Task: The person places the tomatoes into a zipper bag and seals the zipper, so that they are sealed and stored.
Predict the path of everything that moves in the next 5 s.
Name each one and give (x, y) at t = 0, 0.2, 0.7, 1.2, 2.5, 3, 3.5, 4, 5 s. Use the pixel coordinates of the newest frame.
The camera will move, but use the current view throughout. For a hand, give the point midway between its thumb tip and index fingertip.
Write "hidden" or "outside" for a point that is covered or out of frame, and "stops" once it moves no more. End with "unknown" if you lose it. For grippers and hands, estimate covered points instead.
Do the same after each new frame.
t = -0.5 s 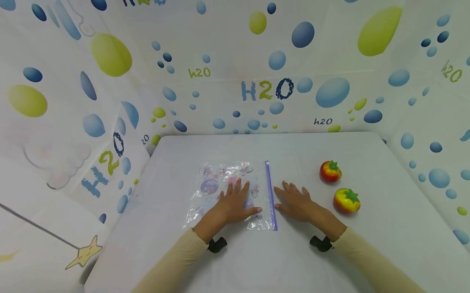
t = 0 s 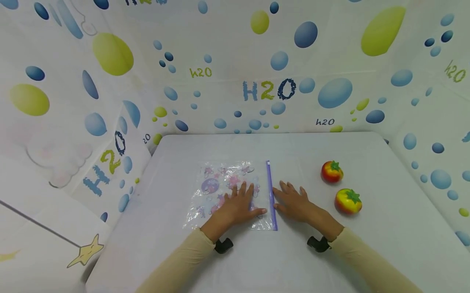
left hand: (253, 197) (254, 196) (256, 197) (256, 197) (242, 200) stops
right hand: (268, 198) (267, 199) (266, 199) (266, 199) (266, 198) (265, 198) (264, 198) (282, 187) (325, 184)

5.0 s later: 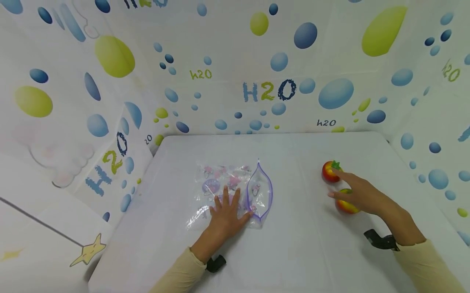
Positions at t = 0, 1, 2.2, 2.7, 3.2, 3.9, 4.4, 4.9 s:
yellow-red toy tomato: (347, 202) (347, 202) (346, 200) (344, 199) (332, 194) (295, 192) (275, 190) (265, 190)
right hand: (325, 184) (347, 199) (346, 201) (344, 199) (332, 195) (295, 192) (273, 191) (263, 190)

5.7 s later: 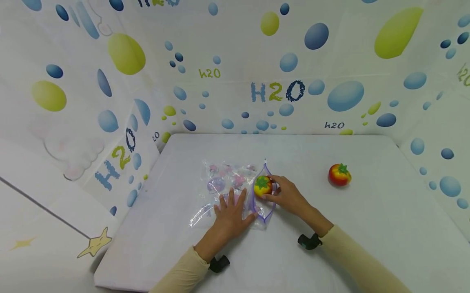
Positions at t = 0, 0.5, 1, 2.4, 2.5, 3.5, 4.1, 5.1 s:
yellow-red toy tomato: (263, 186) (259, 184) (257, 185) (251, 183) (250, 183) (246, 182) stops
right hand: (260, 186) (259, 192) (257, 192) (253, 192) (252, 191) (250, 188) (248, 186) (249, 190)

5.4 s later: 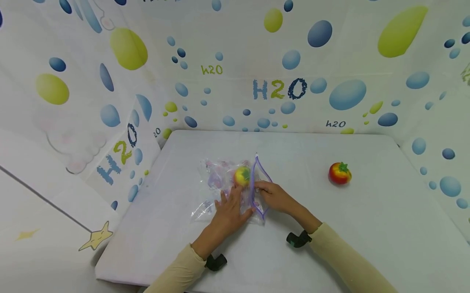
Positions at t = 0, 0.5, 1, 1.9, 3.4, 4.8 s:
right hand: (249, 188) (251, 184) (249, 185) (245, 184) (330, 166) (341, 173)

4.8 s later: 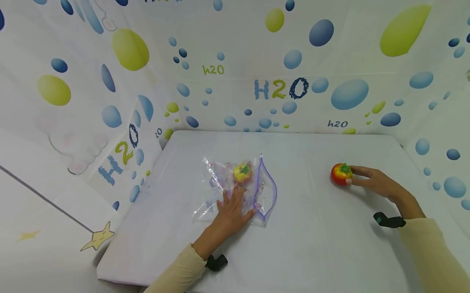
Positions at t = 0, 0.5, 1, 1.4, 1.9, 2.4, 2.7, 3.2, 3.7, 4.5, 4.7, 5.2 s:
red toy tomato with yellow top: (341, 174) (341, 174) (329, 174) (317, 175) (301, 180) (286, 184) (279, 185) (270, 187) (267, 186) (262, 186) (260, 186) (257, 186)
right hand: (343, 174) (342, 174) (330, 174) (318, 175) (301, 179) (284, 183) (278, 184) (268, 186) (264, 186) (259, 187) (258, 186) (257, 192)

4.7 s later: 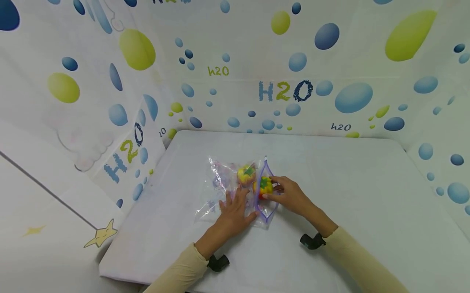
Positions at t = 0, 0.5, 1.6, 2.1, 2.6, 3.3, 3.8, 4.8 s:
red toy tomato with yellow top: (264, 187) (260, 187) (251, 182) (249, 179) (251, 177) (257, 176) stops
right hand: (261, 187) (260, 193) (259, 188) (258, 190) (259, 188) (267, 195) (281, 209) (276, 222)

